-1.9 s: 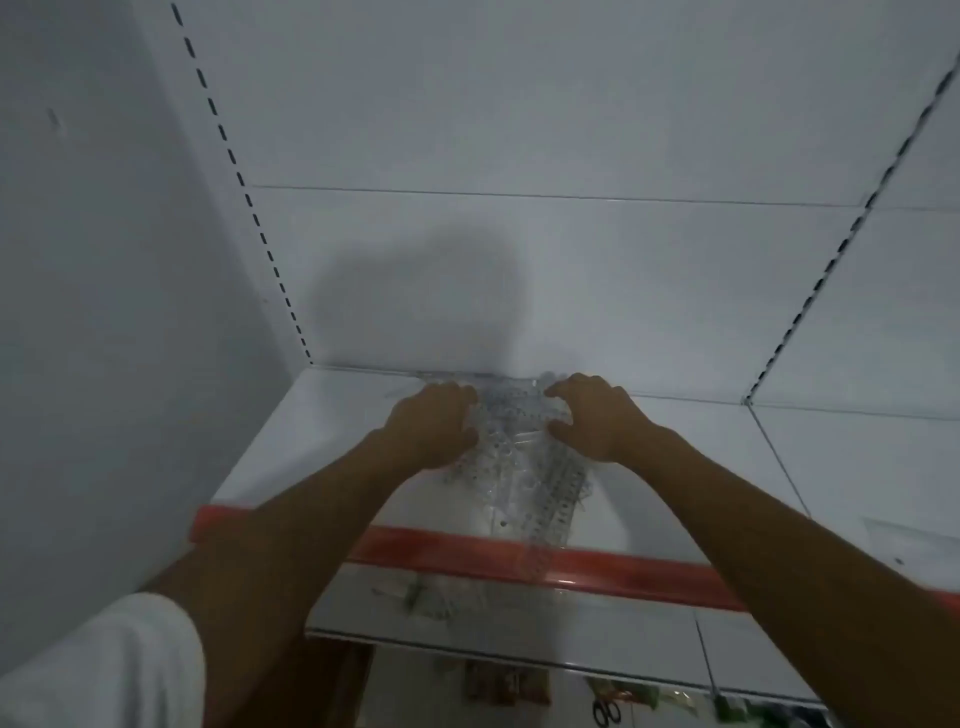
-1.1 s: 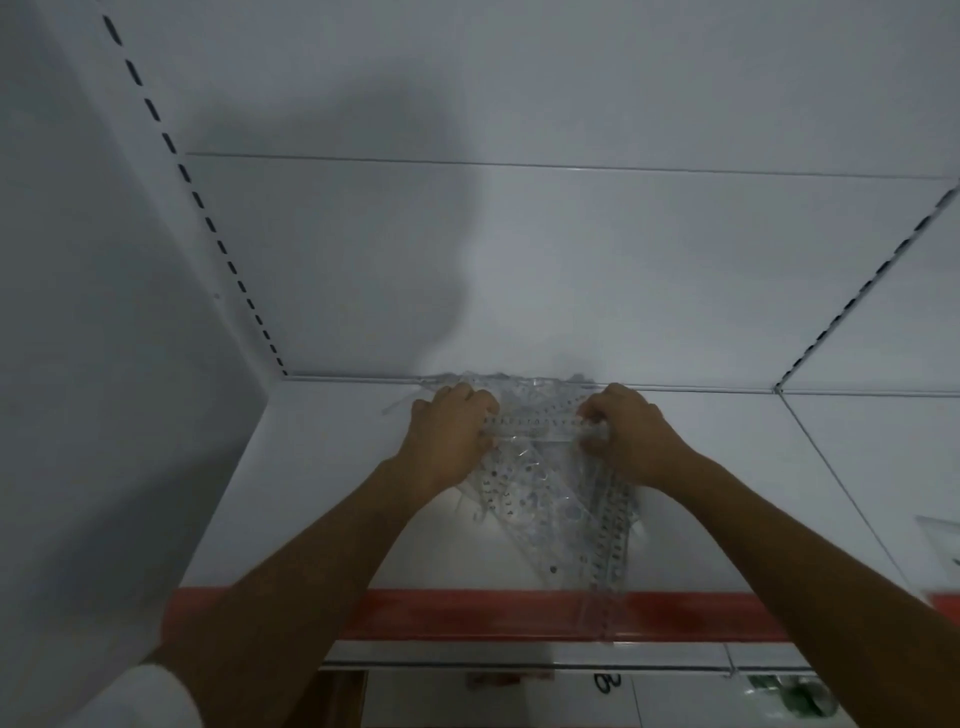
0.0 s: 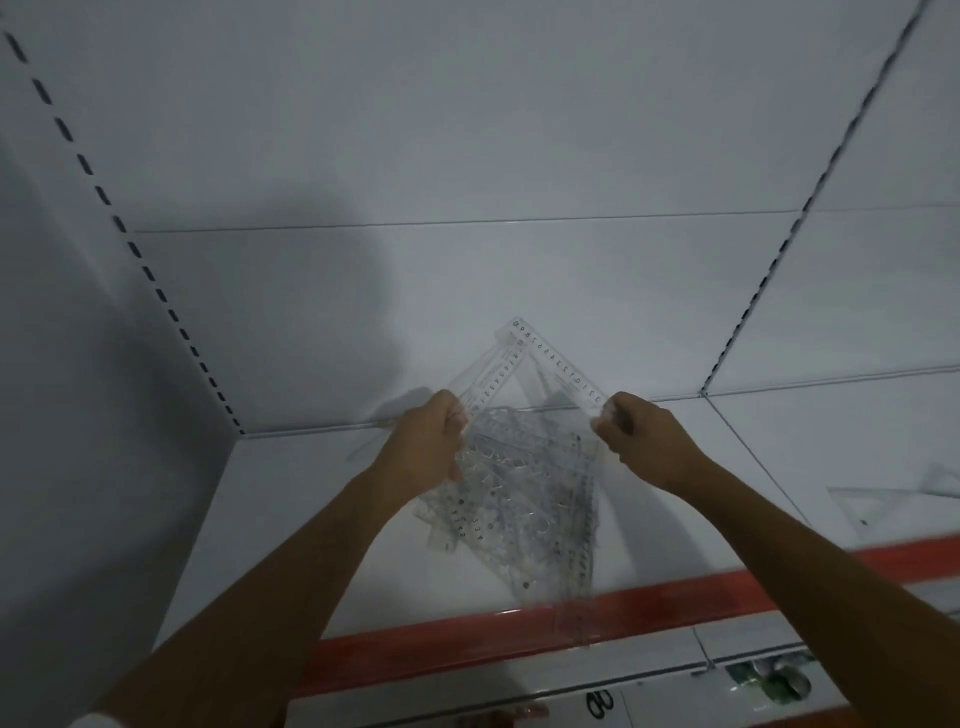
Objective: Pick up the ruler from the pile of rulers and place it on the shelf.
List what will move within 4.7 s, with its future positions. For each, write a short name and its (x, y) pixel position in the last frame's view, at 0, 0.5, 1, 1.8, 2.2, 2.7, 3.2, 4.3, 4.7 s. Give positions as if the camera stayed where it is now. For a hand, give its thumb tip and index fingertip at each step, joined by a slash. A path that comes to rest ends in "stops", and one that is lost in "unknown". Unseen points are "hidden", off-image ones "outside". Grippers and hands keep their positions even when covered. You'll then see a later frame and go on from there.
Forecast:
clear straight ruler with dark markings: (562, 368) outside outside outside outside outside outside outside outside
clear straight ruler with dark markings: (489, 380) (871, 434) outside outside outside outside outside outside outside
left hand: (459, 417)/(461, 430) (832, 473)/(818, 451) outside outside outside outside outside outside outside
right hand: (591, 420)/(612, 432) outside outside outside outside outside outside outside outside

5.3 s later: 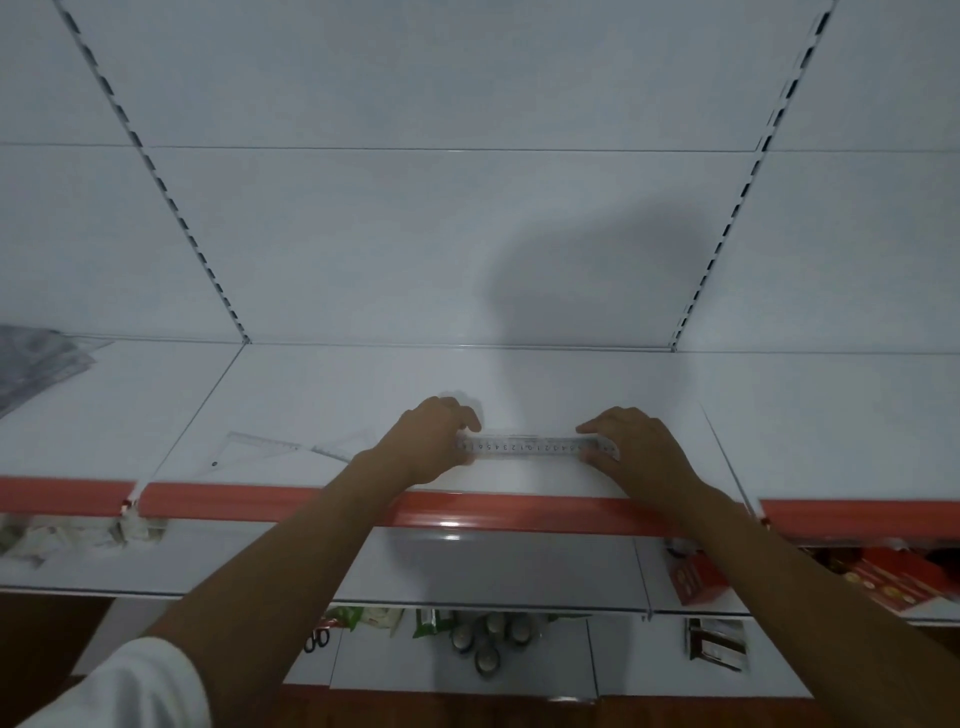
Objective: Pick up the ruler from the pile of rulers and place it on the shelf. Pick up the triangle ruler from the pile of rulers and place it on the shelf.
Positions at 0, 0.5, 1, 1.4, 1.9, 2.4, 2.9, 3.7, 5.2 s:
clear straight ruler with dark markings: (534, 446) (527, 448) (520, 449) (514, 448) hidden hidden hidden hidden hidden
left hand: (476, 452)/(479, 423) (467, 451)/(469, 420) (452, 447)/(462, 427) (459, 451)/(461, 416) (23, 497)/outside outside outside outside outside
right hand: (580, 446)/(579, 427) (574, 452)/(573, 427) (576, 455)/(567, 431) (571, 439)/(568, 412) (46, 389)/(67, 350) outside outside outside outside

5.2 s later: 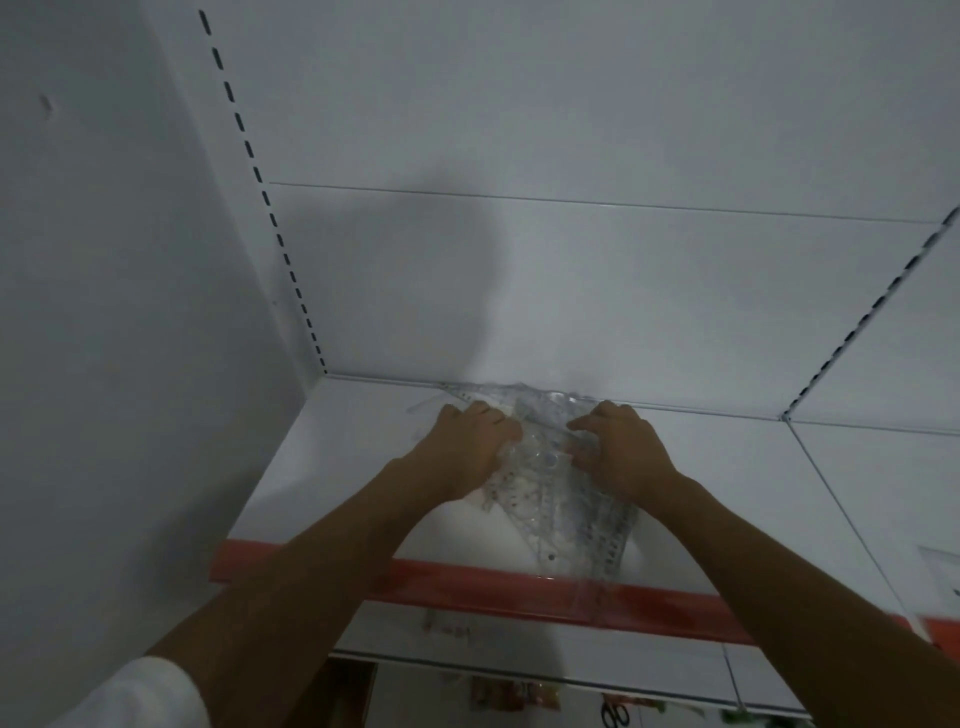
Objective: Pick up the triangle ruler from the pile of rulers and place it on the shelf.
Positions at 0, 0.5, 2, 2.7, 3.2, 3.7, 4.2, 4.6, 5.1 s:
left hand: (503, 447)/(520, 425) (456, 434)/(455, 408) outside outside outside outside outside outside outside
right hand: (560, 447)/(567, 422) (560, 458)/(564, 433) outside unknown

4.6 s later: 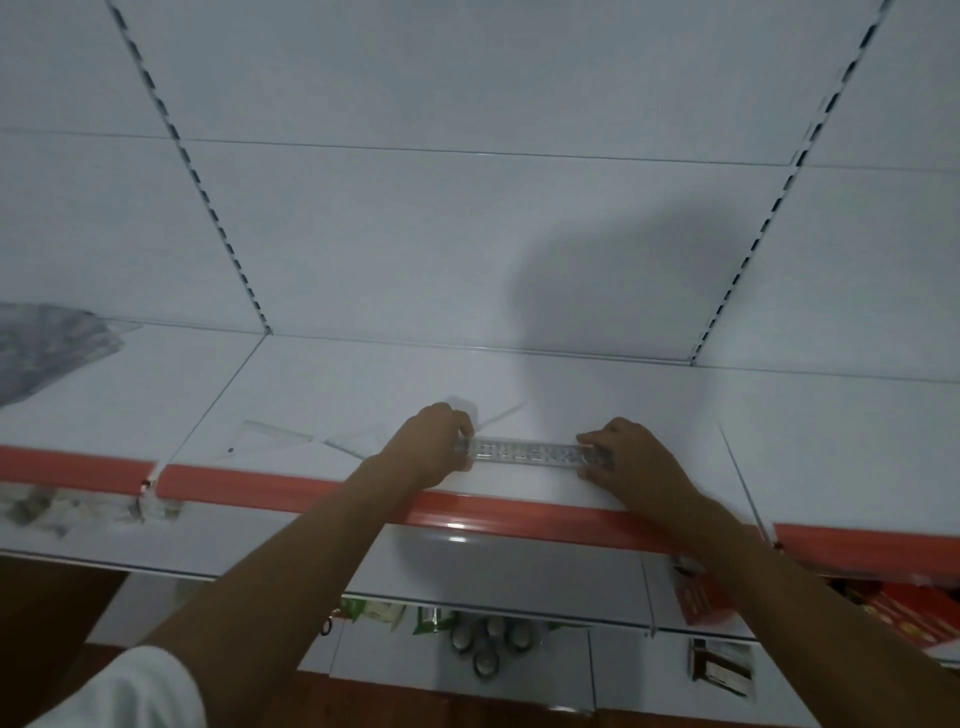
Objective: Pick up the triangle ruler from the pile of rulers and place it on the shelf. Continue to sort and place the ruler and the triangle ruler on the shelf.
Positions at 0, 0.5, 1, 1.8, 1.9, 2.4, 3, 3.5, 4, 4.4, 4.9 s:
clear stencil ruler: (497, 417) (501, 420) (552, 433) (539, 452) (538, 452) (538, 455) hidden hidden hidden hidden hidden
left hand: (469, 455)/(468, 436) (485, 447)/(475, 419) (518, 450)/(522, 414) (483, 453)/(484, 425) (480, 454)/(483, 426) (471, 451)/(472, 435) (124, 490)/(110, 466) outside outside outside outside
right hand: (576, 467)/(576, 435) (572, 439)/(578, 405) (572, 437)/(565, 409) (582, 466)/(578, 441) (581, 468)/(577, 439) (583, 471)/(575, 436) (145, 416)/(154, 385) outside outside outside outside

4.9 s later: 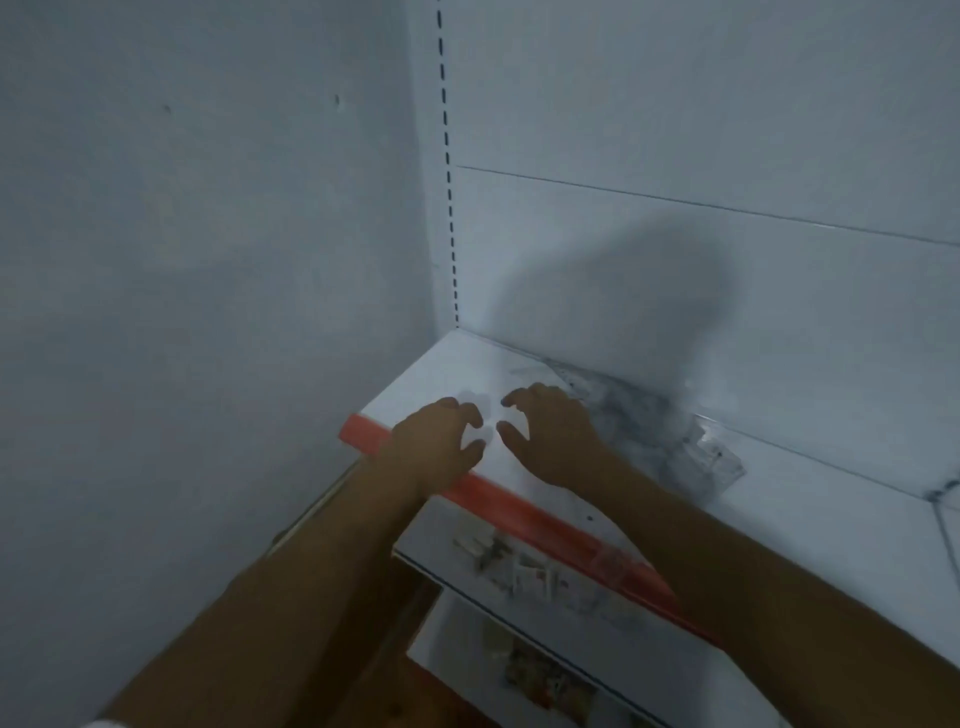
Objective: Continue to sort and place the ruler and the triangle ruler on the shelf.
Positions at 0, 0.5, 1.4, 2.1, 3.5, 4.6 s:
clear plastic ruler: hidden hidden hidden (731, 444) outside hidden
left hand: (485, 436)/(480, 415) (605, 456)/(611, 418) (613, 406)/(627, 380) (625, 426)/(650, 409) outside unknown
right hand: (498, 421)/(505, 402) (663, 462)/(689, 445) (693, 469)/(710, 447) (760, 468)/(779, 463) outside unknown

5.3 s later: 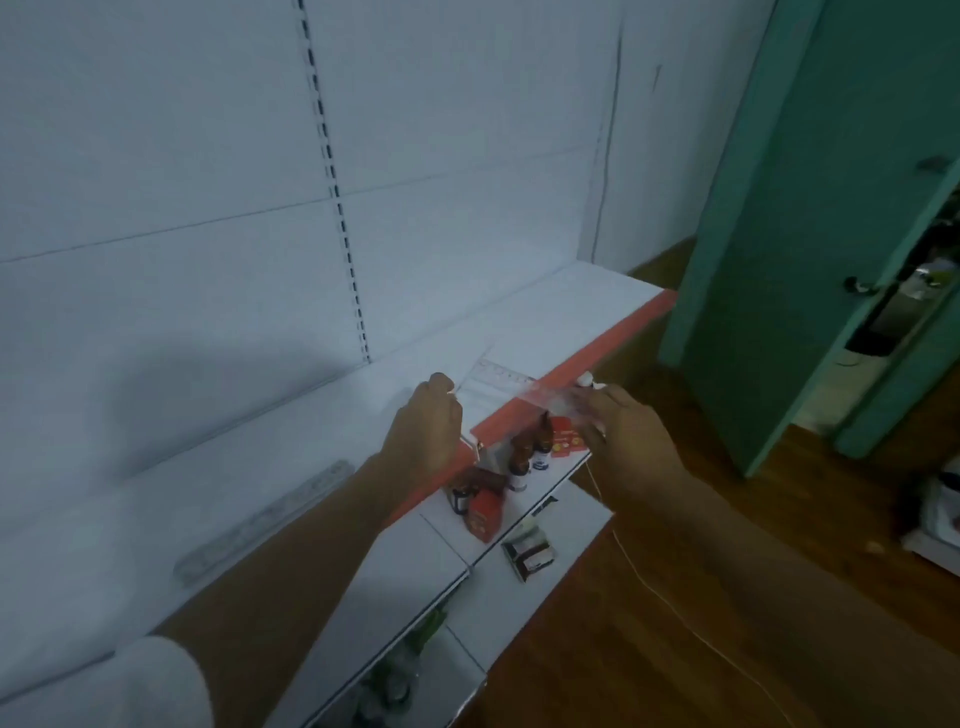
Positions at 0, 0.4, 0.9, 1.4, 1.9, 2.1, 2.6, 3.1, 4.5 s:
clear plastic ruler: (528, 389) (376, 417) (228, 492) (248, 505) (251, 520) (249, 522) (283, 500) (283, 500) hidden
thin clear plastic ruler: (473, 369) (348, 415) (157, 486) (207, 492) (212, 502) (210, 505) (252, 477) (278, 478) (283, 500)
left hand: (450, 394)/(447, 384) (292, 429)/(287, 436) (190, 523)/(164, 513) (195, 556)/(177, 533) (199, 564)/(184, 546) (203, 564)/(182, 548) (236, 504)/(223, 480) (245, 513)/(235, 492) (239, 522)/(227, 514)
right hand: (572, 411)/(570, 393) (424, 426)/(413, 406) (283, 476)/(264, 461) (296, 484)/(283, 472) (297, 502)/(293, 491) (295, 504)/(286, 488) (273, 466)/(257, 451) (310, 470)/(307, 450) (316, 485)/(308, 468)

